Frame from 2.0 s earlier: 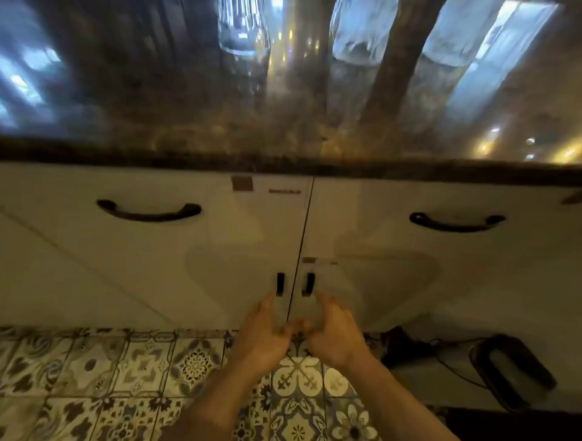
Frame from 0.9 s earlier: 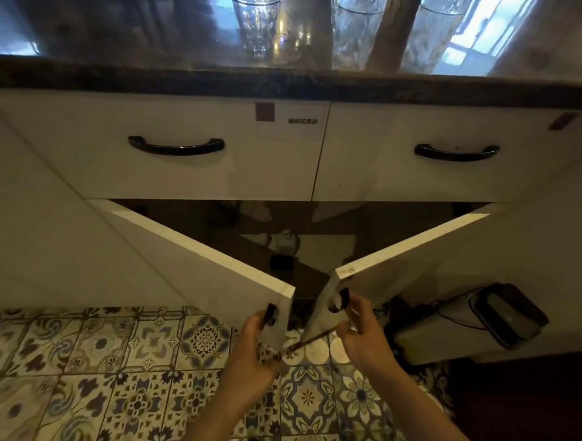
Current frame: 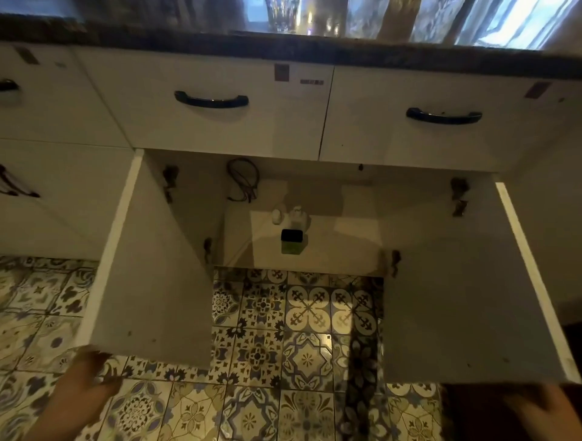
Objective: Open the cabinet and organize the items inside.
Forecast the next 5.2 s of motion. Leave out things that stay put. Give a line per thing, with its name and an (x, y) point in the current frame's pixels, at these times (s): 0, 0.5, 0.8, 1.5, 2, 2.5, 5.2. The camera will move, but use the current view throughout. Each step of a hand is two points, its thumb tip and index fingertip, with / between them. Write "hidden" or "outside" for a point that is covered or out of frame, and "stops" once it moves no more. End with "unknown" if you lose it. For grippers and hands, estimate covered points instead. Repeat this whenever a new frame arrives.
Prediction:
white cabinet door: (155, 264) (195, 265) stops
white cabinet door: (450, 277) (485, 294) stops
green tin with black lid: (292, 241) (292, 241) (292, 241) (292, 241) (291, 240) (277, 238) (232, 210)
white pump bottle: (297, 219) (297, 219) (297, 219) (297, 219) (297, 219) (298, 221) (229, 227)
left hand: (114, 392)/(109, 352) (214, 394)/(188, 371) (312, 312)/(297, 286) (292, 260)/(282, 237) (290, 248)/(282, 225) (278, 242)/(279, 227) (272, 258)/(270, 245)

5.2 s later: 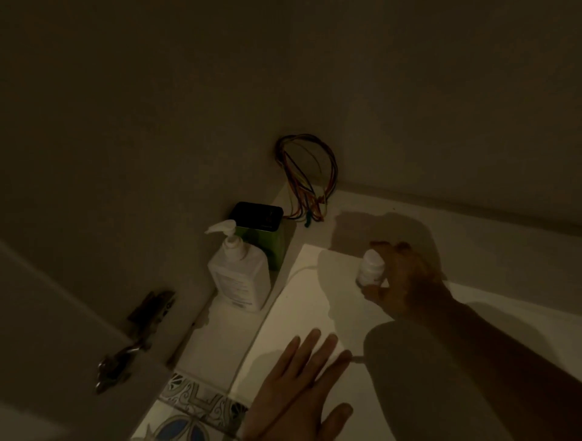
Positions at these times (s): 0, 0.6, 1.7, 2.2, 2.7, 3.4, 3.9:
small white pill bottle: (371, 269) (298, 301) hidden hidden (207, 316) stops
right hand: (363, 291)/(375, 247) (283, 317)/(295, 288) unknown

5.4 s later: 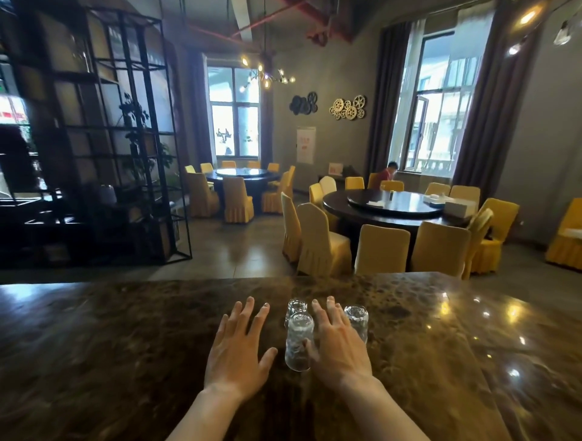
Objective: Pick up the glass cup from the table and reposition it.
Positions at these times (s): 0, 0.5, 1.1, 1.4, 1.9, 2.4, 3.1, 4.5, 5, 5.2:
short clear glass: hidden (253, 341) (240, 345) (240, 341) (239, 331) (238, 351) (243, 347) (254, 341) stops
short clear glass: (296, 309) (296, 309) (296, 309) (296, 309) (296, 309) (296, 309) (296, 309) (307, 285) (350, 292) (367, 331)
tall frosted glass: (299, 342) (299, 342) (295, 340) (294, 342) (296, 318) (300, 328) (306, 337) stops
tall textured glass: (356, 323) (356, 323) (356, 323) (356, 323) (356, 323) (356, 323) (356, 323) (349, 334) (373, 316) (383, 322)
left hand: (278, 342)/(265, 298) (263, 336)/(251, 297) (244, 361)/(246, 318) (245, 354)/(242, 326) (247, 328)/(226, 326) (254, 369)/(234, 340) (257, 370)/(238, 336) (315, 293)/(305, 276) (369, 300)/(348, 271) (387, 354)/(360, 316)
right hand: (304, 335)/(316, 294) (310, 335)/(316, 301) (301, 346)/(286, 305) (302, 341)/(289, 313) (299, 309)/(302, 332) (281, 352)/(298, 321) (289, 362)/(305, 329) (353, 332)/(344, 307) (371, 308)/(380, 322) (371, 324)/(387, 316)

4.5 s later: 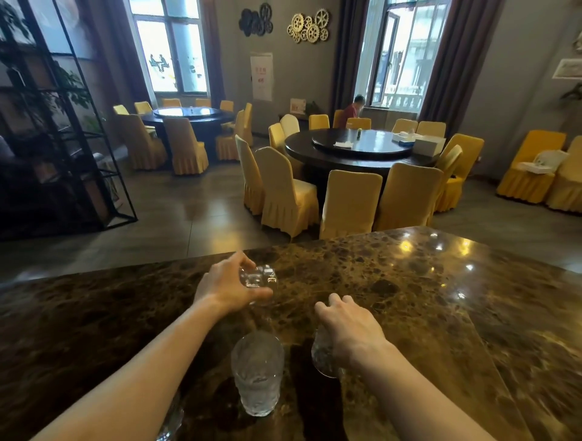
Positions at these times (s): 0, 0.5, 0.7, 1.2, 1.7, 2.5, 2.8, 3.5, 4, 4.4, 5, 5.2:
short clear glass: (170, 422) (170, 422) (170, 422) (170, 422) (170, 422) (170, 422) (143, 419) (172, 398) (179, 393) (160, 406) stops
short clear glass: (258, 280) (334, 329) (367, 394) (344, 412) (339, 398) (330, 421) (318, 398) outside outside outside stops
tall textured glass: (326, 350) (362, 325) (377, 332) (399, 354) (401, 359) (408, 356) (408, 356) (408, 356) (408, 356) (408, 356) (399, 361) (397, 363)
left hand: (272, 292)/(255, 265) (371, 346)/(324, 275) (402, 431)/(348, 354) (375, 440)/(324, 382) (362, 416)/(319, 374) outside (175, 438)/(133, 363) (193, 413)/(177, 352) (200, 409)/(185, 348) (210, 401)/(193, 317) (279, 388)/(282, 327) (278, 382)/(278, 324)
right hand: (331, 345)/(317, 306) (360, 320)/(370, 326) (362, 346)/(380, 317) (378, 381)/(400, 337) (382, 391)/(403, 346) (318, 377)/(319, 329) (306, 424)/(299, 356) outside outside outside/(229, 438) (399, 388)/(403, 320) (395, 393)/(397, 323)

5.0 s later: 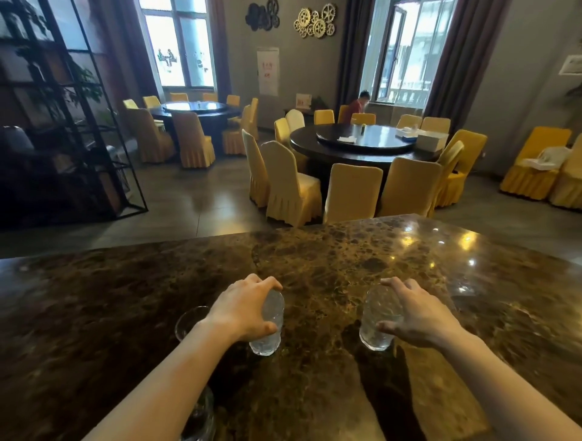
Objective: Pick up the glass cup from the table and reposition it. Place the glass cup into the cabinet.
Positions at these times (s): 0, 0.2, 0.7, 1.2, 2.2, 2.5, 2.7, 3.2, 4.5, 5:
short clear glass: (193, 325) (193, 325) (193, 325) (193, 325) (193, 325) (189, 345) (193, 338) (199, 337) (169, 412) outside
short clear glass: (199, 416) (199, 416) (199, 416) (199, 416) (199, 416) (188, 415) (199, 402) (217, 405) outside outside
tall frosted glass: (268, 323) (267, 320) (265, 317) (268, 313) (266, 301) stops
tall textured glass: (380, 317) (378, 319) (286, 380) (261, 382) (259, 399) stops
left hand: (280, 327)/(283, 283) (279, 322)/(280, 281) (276, 320)/(276, 278) (276, 317)/(276, 276) (191, 369)/(176, 324) (195, 435)/(157, 360) (208, 430)/(162, 348) outside/(191, 353) outside outside
right hand: (375, 330)/(382, 280) (371, 333)/(377, 282) (276, 408)/(271, 327) (247, 403)/(245, 323) (242, 376)/(251, 343) (187, 361)/(184, 315) (187, 347)/(168, 303) (200, 353)/(170, 309) outside/(100, 377) outside

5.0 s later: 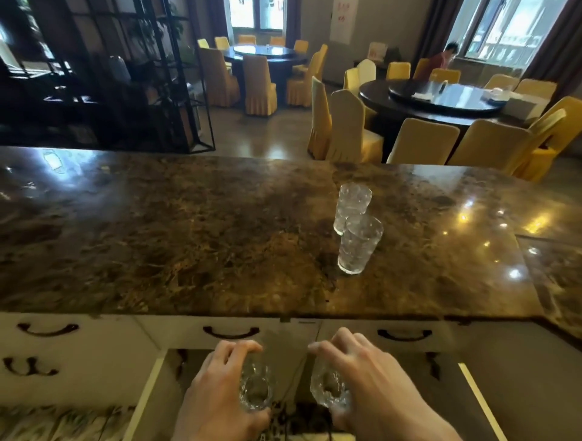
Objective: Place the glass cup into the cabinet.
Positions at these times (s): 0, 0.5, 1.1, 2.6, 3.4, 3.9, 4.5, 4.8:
short clear glass: (330, 382) (321, 420) (290, 407) (275, 368) (277, 368) (277, 368) hidden hidden
short clear glass: (256, 384) (279, 417) (272, 401) (276, 347) (276, 347) (276, 347) hidden hidden
left hand: (279, 409)/(269, 348) (294, 434)/(278, 385) (276, 411)/(269, 385) (276, 348)/(269, 329) (263, 356)/(258, 345) (289, 390)/(278, 375) (328, 345)/(307, 343) (339, 226)/(328, 196)
right hand: (331, 408)/(305, 344) (326, 409)/(313, 385) (285, 418)/(281, 393) (271, 379)/(275, 357) (277, 369)/(287, 357) (295, 391)/(300, 382) (323, 336)/(334, 332) (352, 230)/(359, 215)

